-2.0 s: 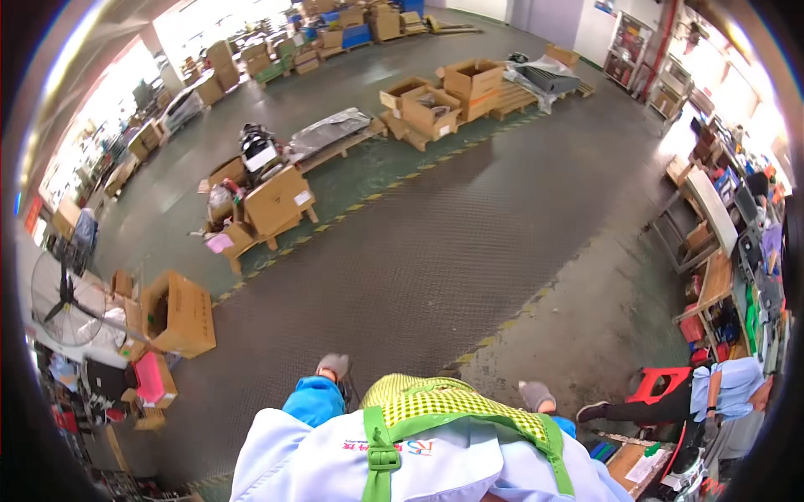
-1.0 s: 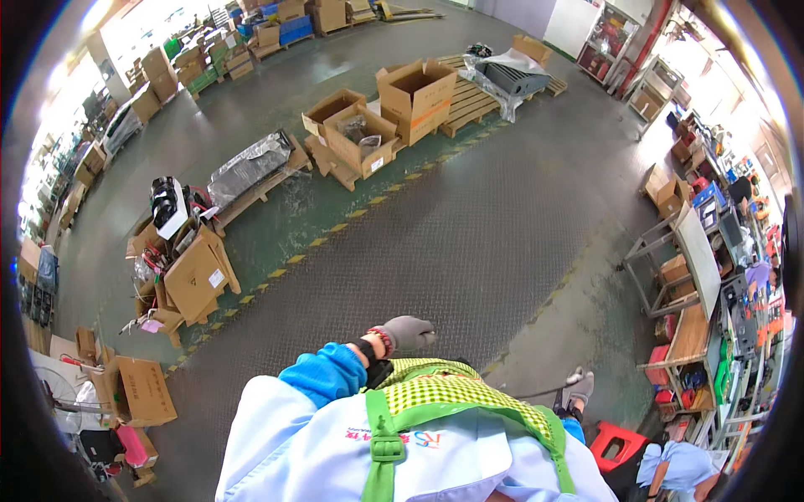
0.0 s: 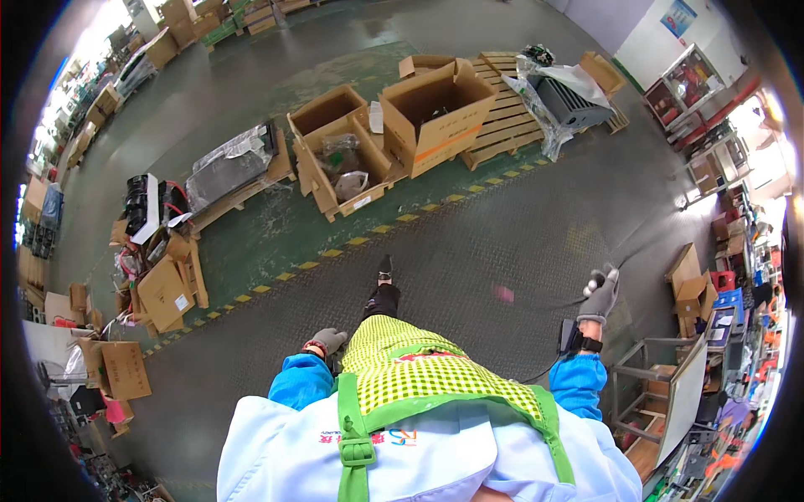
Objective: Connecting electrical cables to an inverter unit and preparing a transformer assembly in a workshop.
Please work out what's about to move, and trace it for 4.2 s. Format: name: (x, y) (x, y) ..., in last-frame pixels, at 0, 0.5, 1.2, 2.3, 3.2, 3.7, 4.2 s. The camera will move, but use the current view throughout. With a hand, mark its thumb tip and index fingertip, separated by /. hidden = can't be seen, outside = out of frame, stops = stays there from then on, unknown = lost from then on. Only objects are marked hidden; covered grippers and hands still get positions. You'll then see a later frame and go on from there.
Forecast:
black cable with pink-sleeved lugs: (588, 297) (601, 247) (584, 133) hidden (426, 17) (292, 129) (272, 203)
left hand: (346, 334)/(340, 338) (358, 190)/(352, 198) (406, 170)/(397, 180) (372, 153)/(372, 165) (371, 116)/(372, 129) (289, 127)/(302, 129) (282, 195)/(288, 196)
right hand: (616, 269)/(604, 264) (632, 218)/(623, 220) (582, 124)/(580, 132) outside (424, 18)/(422, 24) (298, 113)/(299, 119) (321, 125)/(323, 125)

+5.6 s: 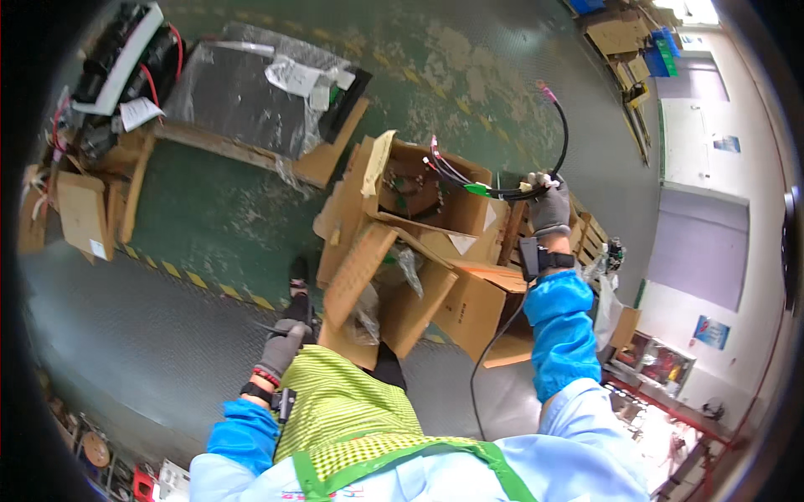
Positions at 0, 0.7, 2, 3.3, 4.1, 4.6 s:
black cable with pink-sleeved lugs: (281, 331) (571, 418) outside outside outside hidden
bundle of black cables with terminals: (518, 192) (646, 369) outside outside hidden hidden
left hand: (302, 329)/(307, 331) (582, 420)/(588, 394) outside outside unknown
right hand: (542, 177)/(543, 170) (663, 416)/(681, 402) outside outside unknown

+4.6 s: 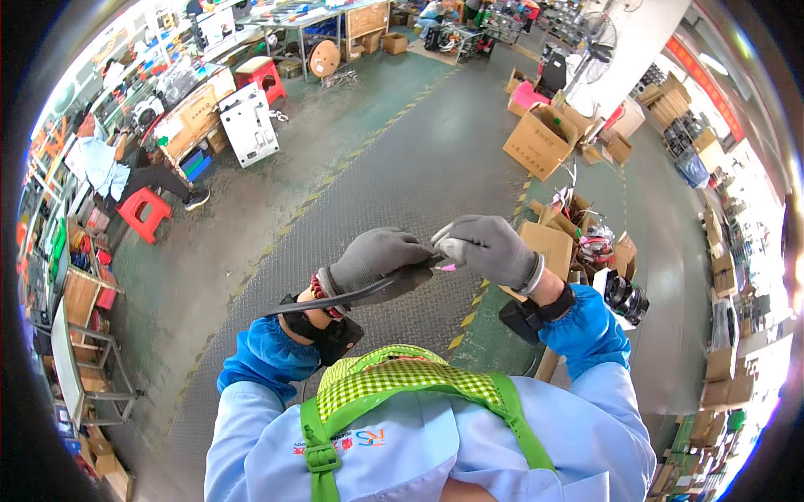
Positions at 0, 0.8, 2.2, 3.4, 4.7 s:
black cable with pink-sleeved lugs: (371, 289) (311, 208) (286, 277) (255, 192) (341, 242)
bundle of black cables with terminals: (430, 260) (375, 216) (343, 192) (331, 175) (397, 251)
left hand: (424, 281)/(429, 265) (375, 232)/(382, 238) (330, 211)/(325, 201) (319, 187)/(335, 198) (383, 257)/(380, 257)
right hand: (447, 253)/(441, 251) (418, 188)/(393, 202) (362, 189)/(354, 192) (356, 154)/(349, 179) (529, 294)/(525, 280)

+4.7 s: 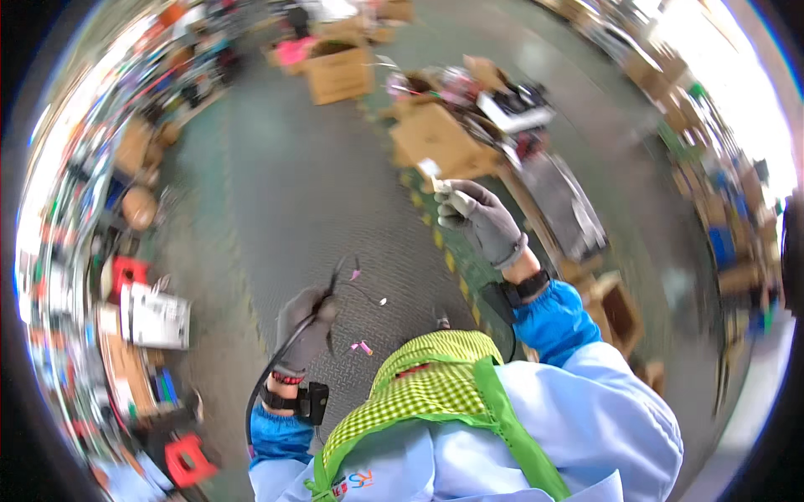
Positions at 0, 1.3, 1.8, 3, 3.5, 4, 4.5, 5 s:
black cable with pink-sleeved lugs: (291, 339) (519, 367) (520, 364) (516, 375) (516, 371) (519, 371) (539, 365) (555, 364)
bundle of black cables with terminals: (330, 291) (514, 347) (513, 349) (509, 361) (510, 358) (512, 356) (539, 349) (558, 339)
left hand: (328, 308)/(326, 309) (521, 356)/(514, 361) (519, 351)/(511, 358) (515, 364)/(508, 370) (517, 361)/(509, 367) (519, 360)/(510, 366) (543, 355)/(535, 357) (561, 347)/(557, 334)
right hand: (456, 198)/(441, 190) (550, 346)/(547, 348) (556, 357)/(560, 364) (540, 369)/(541, 370) (536, 370)/(531, 377) (553, 384)/(551, 383) (586, 371)/(574, 378) (598, 374)/(584, 365)

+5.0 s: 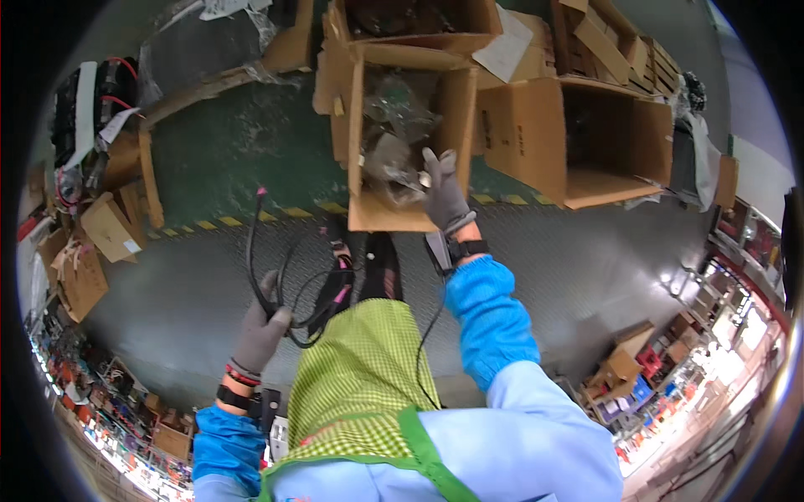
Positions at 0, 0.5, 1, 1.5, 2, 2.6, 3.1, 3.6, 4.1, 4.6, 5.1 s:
black cable with pink-sleeved lugs: (314, 336) (289, 330) (301, 321) (303, 323) (294, 333) (256, 458) outside outside outside (154, 492) (140, 466)
bundle of black cables with terminals: (274, 306) (248, 309) (260, 293) (261, 301) (261, 316) (227, 378) (213, 450) (183, 494) (153, 474) (164, 471) (187, 491)
open cardboard box: (408, 138) (408, 138) (394, 149) (393, 146) (393, 146) (393, 146) (393, 146) hidden hidden hidden hidden
crumpled clear plastic bags: (397, 138) (397, 138) (386, 147) (392, 90) (381, 140) (381, 140) (381, 140) hidden hidden hidden hidden
left hand: (286, 316)/(274, 278) (260, 316)/(244, 293) (272, 302)/(259, 283) (271, 306)/(260, 284) (271, 321)/(261, 296) (242, 385)/(224, 354) (217, 455)/(218, 440) (188, 499)/(183, 490) (151, 472)/(148, 469) (160, 470)/(158, 466) (187, 494)/(185, 488)
right hand: (449, 151)/(418, 151) (391, 105)/(416, 77) (384, 172)/(389, 163) (418, 78)/(421, 64) (405, 176)/(409, 145) (448, 122)/(431, 107) (208, 110)/(207, 134) unknown

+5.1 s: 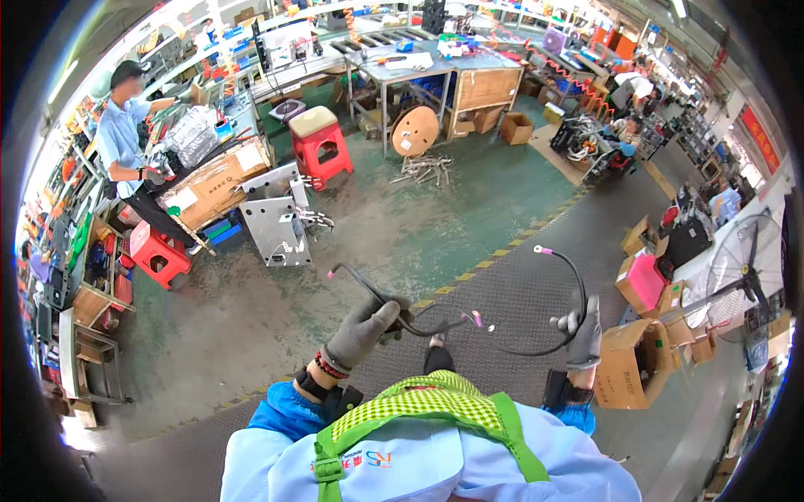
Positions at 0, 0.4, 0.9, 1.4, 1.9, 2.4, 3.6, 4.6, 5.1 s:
black cable with pink-sleeved lugs: (579, 321) (503, 125) (417, 50) (410, 13) (391, 42) (370, 19) hidden hidden hidden
bundle of black cables with terminals: (392, 314) (368, 148) (335, 85) (318, 57) (313, 45) (329, 35) (292, 60) (302, 43) (307, 37)
left hand: (394, 302)/(407, 305) (373, 142)/(378, 149) (330, 78)/(336, 83) (319, 54)/(323, 57) (312, 42)/(314, 46) (335, 40)/(335, 40) (307, 131)/(308, 137) (274, 54)/(280, 53) (287, 46)/(290, 46)
right hand: (594, 295)/(573, 291) (507, 133)/(499, 139) (426, 54)/(421, 59) (410, 12)/(410, 16) (399, 43)/(399, 42) (325, 29)/(321, 34) (293, 56)/(296, 62) (303, 42)/(302, 44) (308, 36)/(307, 37)

